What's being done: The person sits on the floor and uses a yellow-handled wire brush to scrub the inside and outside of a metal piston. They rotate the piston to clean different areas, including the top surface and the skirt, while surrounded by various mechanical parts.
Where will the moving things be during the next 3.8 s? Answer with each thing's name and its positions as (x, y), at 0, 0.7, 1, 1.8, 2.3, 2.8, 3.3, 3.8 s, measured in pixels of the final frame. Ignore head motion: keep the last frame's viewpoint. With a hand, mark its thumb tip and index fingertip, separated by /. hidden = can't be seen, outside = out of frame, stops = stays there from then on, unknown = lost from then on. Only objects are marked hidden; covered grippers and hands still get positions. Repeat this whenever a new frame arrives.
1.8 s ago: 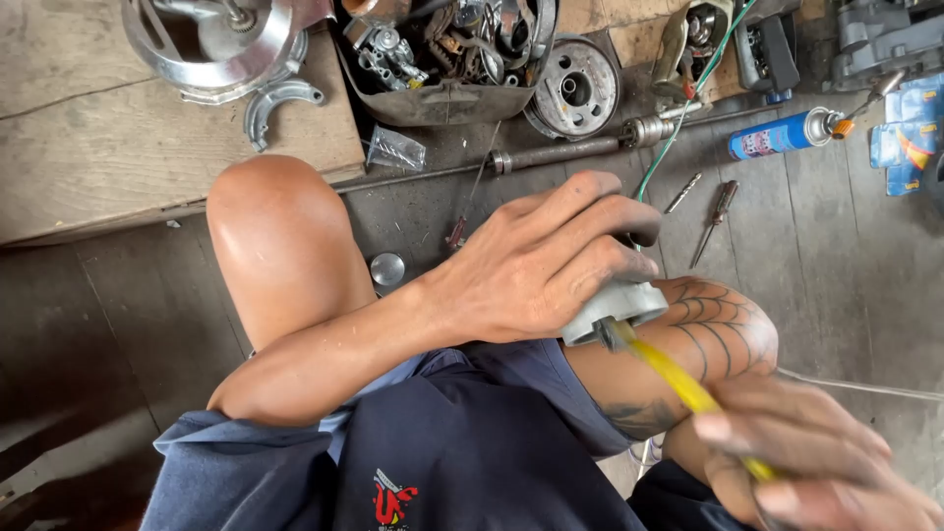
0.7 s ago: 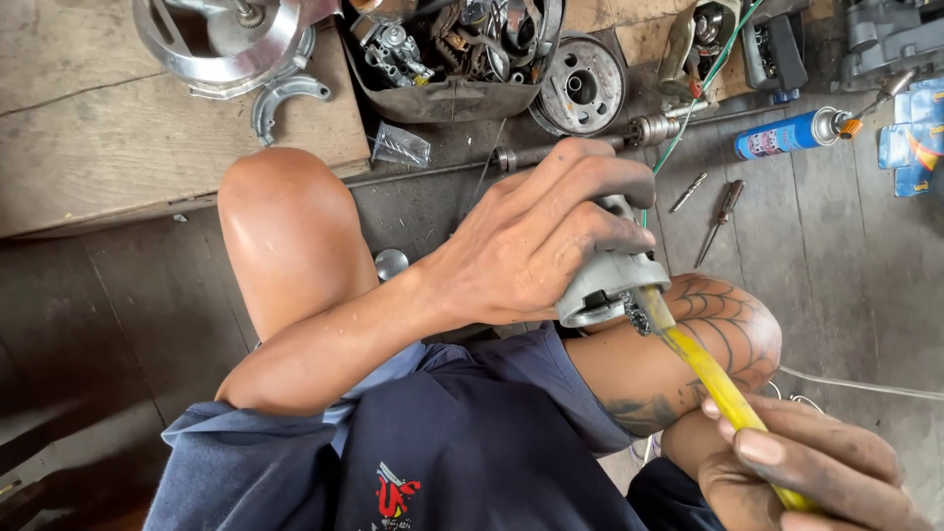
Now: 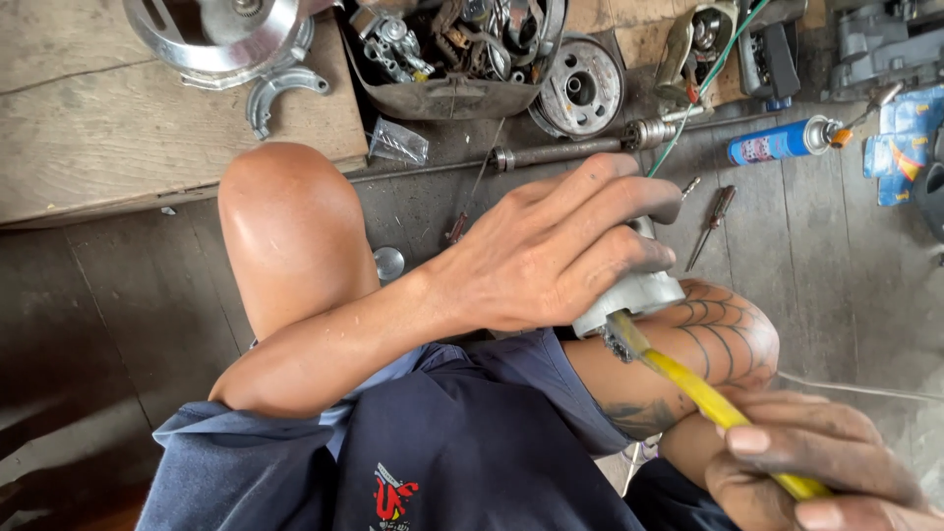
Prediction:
grey metal piston with slots: (622, 277) (629, 282) (630, 280) (615, 288) (607, 309) (603, 310) (611, 316) (616, 308)
yellow-handled wire brush: (733, 420) (749, 413) (725, 414) (745, 399) (669, 432) (676, 426) (698, 426) (714, 423)
left hand: (642, 226)/(645, 245) (650, 254)/(654, 258) (654, 237)/(654, 242) (565, 290)/(680, 234) (551, 266)/(614, 273) (547, 308)/(618, 279) (571, 281)/(622, 286) (544, 285)/(618, 271)
right hand: (720, 478)/(819, 498) (696, 394)/(743, 409) (786, 496)/(751, 452) (734, 429)/(794, 461) (675, 447)/(673, 441) (672, 450)/(682, 439) (716, 476)/(711, 465) (816, 419)/(859, 436)

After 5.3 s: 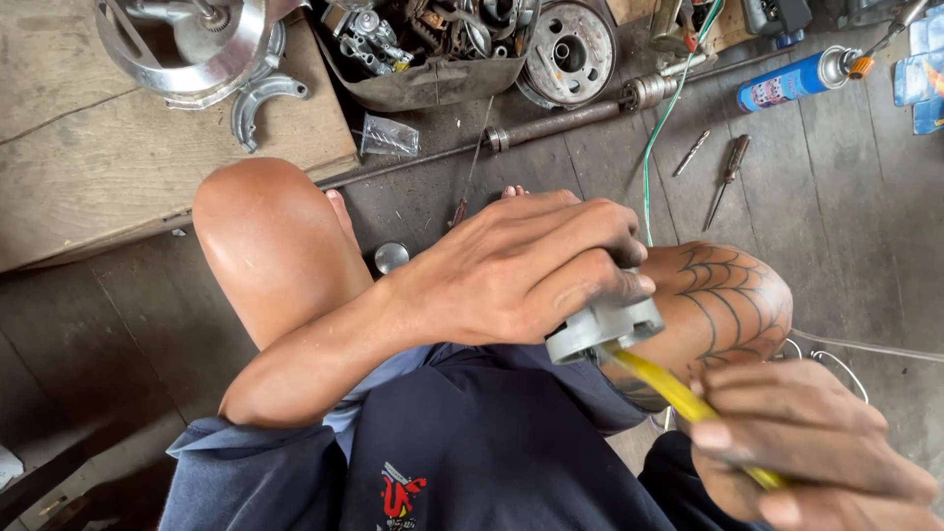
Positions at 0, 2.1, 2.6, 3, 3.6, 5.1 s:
grey metal piston with slots: (599, 314) (609, 299) (607, 306) (600, 294) (600, 304) (599, 347)
yellow-handled wire brush: (708, 420) (688, 399) (692, 408) (850, 448) (717, 397) (737, 414)
left hand: (628, 281)/(613, 276) (642, 265)/(594, 269) (619, 261)/(615, 254) (608, 368)/(614, 235) (582, 373)/(610, 247) (570, 389)/(637, 315)
right hand: (753, 517)/(744, 477) (726, 462)/(680, 416) (706, 466)/(699, 438) outside/(905, 498) (706, 419)/(741, 445) (723, 422)/(737, 431)

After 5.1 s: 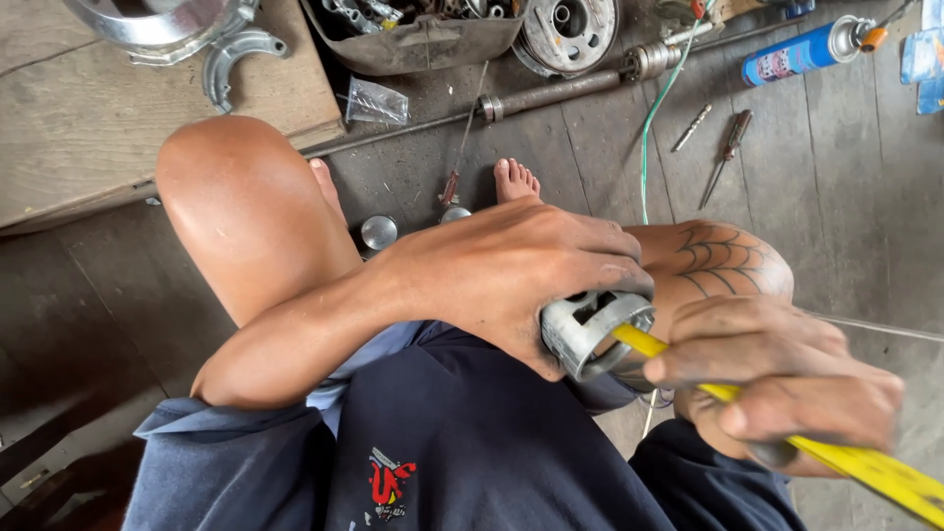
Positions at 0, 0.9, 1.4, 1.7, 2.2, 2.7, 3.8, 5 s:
grey metal piston with slots: (593, 327) (586, 327) (590, 310) (588, 304) (592, 324) (591, 309) (590, 336) (595, 333)
yellow-handled wire brush: (737, 398) (766, 404) (765, 417) (817, 411) (766, 437) (726, 410) (781, 450) (783, 438)
left hand: (561, 371)/(634, 294) (573, 361)/(640, 278) (563, 364)/(663, 260) (575, 365)/(652, 276) (548, 385)/(647, 292) (542, 375)/(629, 252) (545, 412)/(656, 297) (553, 404)/(648, 293)
right hand: (723, 407)/(736, 416) (808, 494)/(840, 452) (864, 482)/(786, 435) outside/(890, 463) (783, 470)/(776, 457) (722, 454)/(718, 417) (836, 477)/(813, 486) (800, 456)/(777, 466)

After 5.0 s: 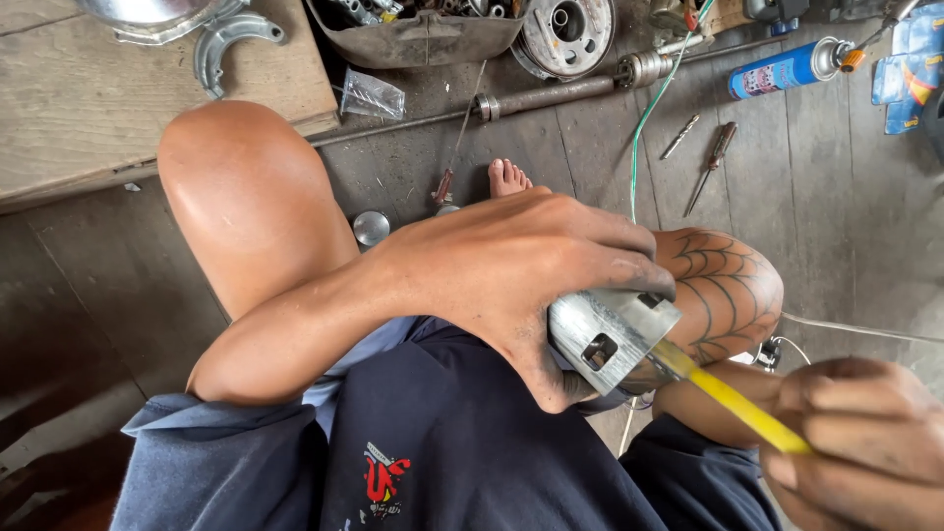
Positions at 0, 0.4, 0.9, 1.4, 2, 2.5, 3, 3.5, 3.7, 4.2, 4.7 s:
yellow-handled wire brush: (782, 438) (723, 424) (720, 423) (730, 433) (710, 423) (737, 418) (748, 410) (746, 423) (745, 445) (717, 430) (748, 441)
left hand: (564, 403)/(662, 295) (568, 408)/(661, 307) (572, 396)/(654, 300) (571, 402)/(668, 309) (574, 407)/(663, 275) (579, 401)/(666, 274) (576, 387)/(660, 258) (588, 404)/(674, 280) (580, 409)/(683, 289) (579, 407)/(688, 297) (592, 395)/(673, 283)
right hand: (799, 456)/(775, 465) (733, 474)/(789, 495) (736, 457)/(697, 439) (747, 480)/(777, 500) (713, 449)/(733, 445) (733, 441)/(757, 447) (826, 482)/(735, 428) (805, 492)/(763, 448) (778, 503)/(754, 469) (734, 461)/(758, 494) (703, 463)/(725, 452)

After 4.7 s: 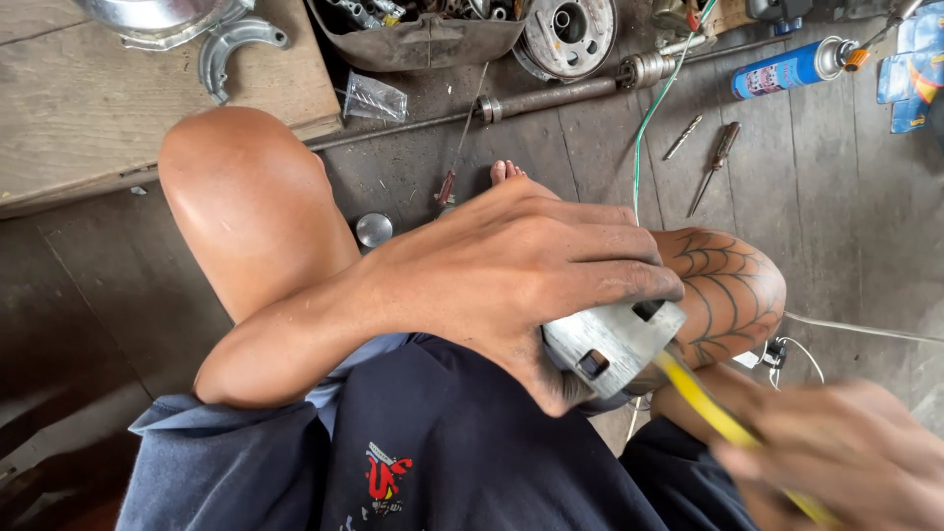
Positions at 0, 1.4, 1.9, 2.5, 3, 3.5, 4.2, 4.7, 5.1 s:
grey metal piston with slots: (609, 338) (590, 297) (583, 301) (595, 263) (613, 284) (611, 298) (611, 296) (614, 310) (639, 311)
yellow-handled wire brush: (745, 440) (757, 415) (748, 387) (792, 329) (772, 383) (839, 392) (734, 379) (765, 399) (736, 410)
left hand: (590, 396)/(667, 282) (564, 383)/(614, 231) (575, 373)/(607, 226) (600, 356)/(633, 197) (615, 337)/(669, 243) (612, 352)/(666, 270) (613, 354)/(668, 261) (619, 362)/(679, 256) (652, 381)/(683, 252)
right hand: (700, 463)/(722, 451) (867, 476)/(859, 472) (850, 490)/(778, 413) (936, 421)/(843, 376) (832, 403)/(759, 394) (912, 425)/(792, 400) (825, 466)/(762, 428) (802, 439)/(783, 439) (760, 468)/(757, 446)

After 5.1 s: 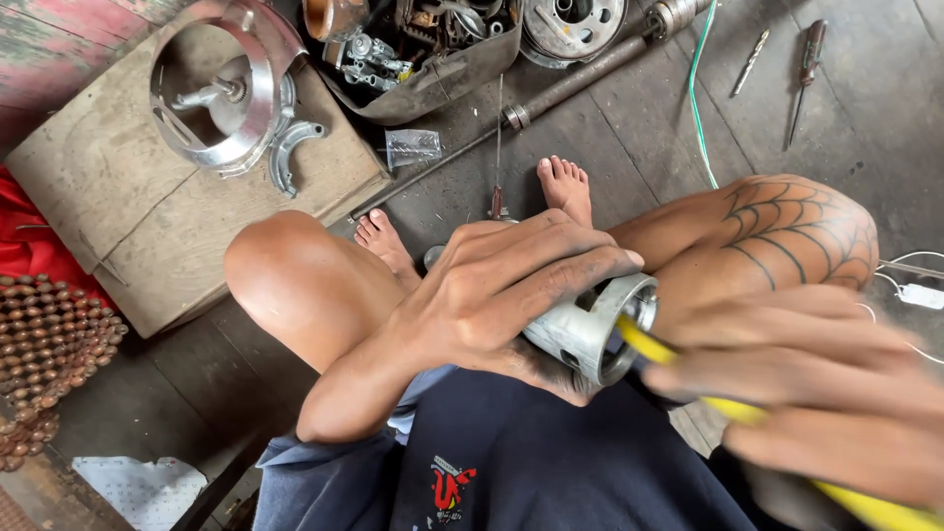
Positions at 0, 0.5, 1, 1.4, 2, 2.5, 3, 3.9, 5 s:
grey metal piston with slots: (590, 322) (588, 319) (589, 317) (588, 321) (581, 326) (596, 290) (605, 286) (592, 284) (547, 216)
yellow-handled wire brush: (730, 404) (724, 400) (725, 401) (789, 414) (789, 413) (778, 432) (713, 405) (685, 408) (755, 303)
left hand: (615, 388)/(625, 254) (599, 385)/(618, 255) (597, 378)/(619, 252) (595, 389)/(618, 253) (579, 380)/(612, 259) (625, 310)/(620, 269) (567, 298)/(609, 283) (552, 321)/(571, 304) (613, 231)/(531, 165)
right hand: (760, 466)/(759, 442) (772, 484)/(774, 445) (777, 476)/(754, 431) (890, 478)/(807, 443) (852, 476)/(755, 418) (801, 472)/(754, 424) (705, 443)/(670, 382) (671, 496)/(660, 421) (743, 323)/(730, 270)

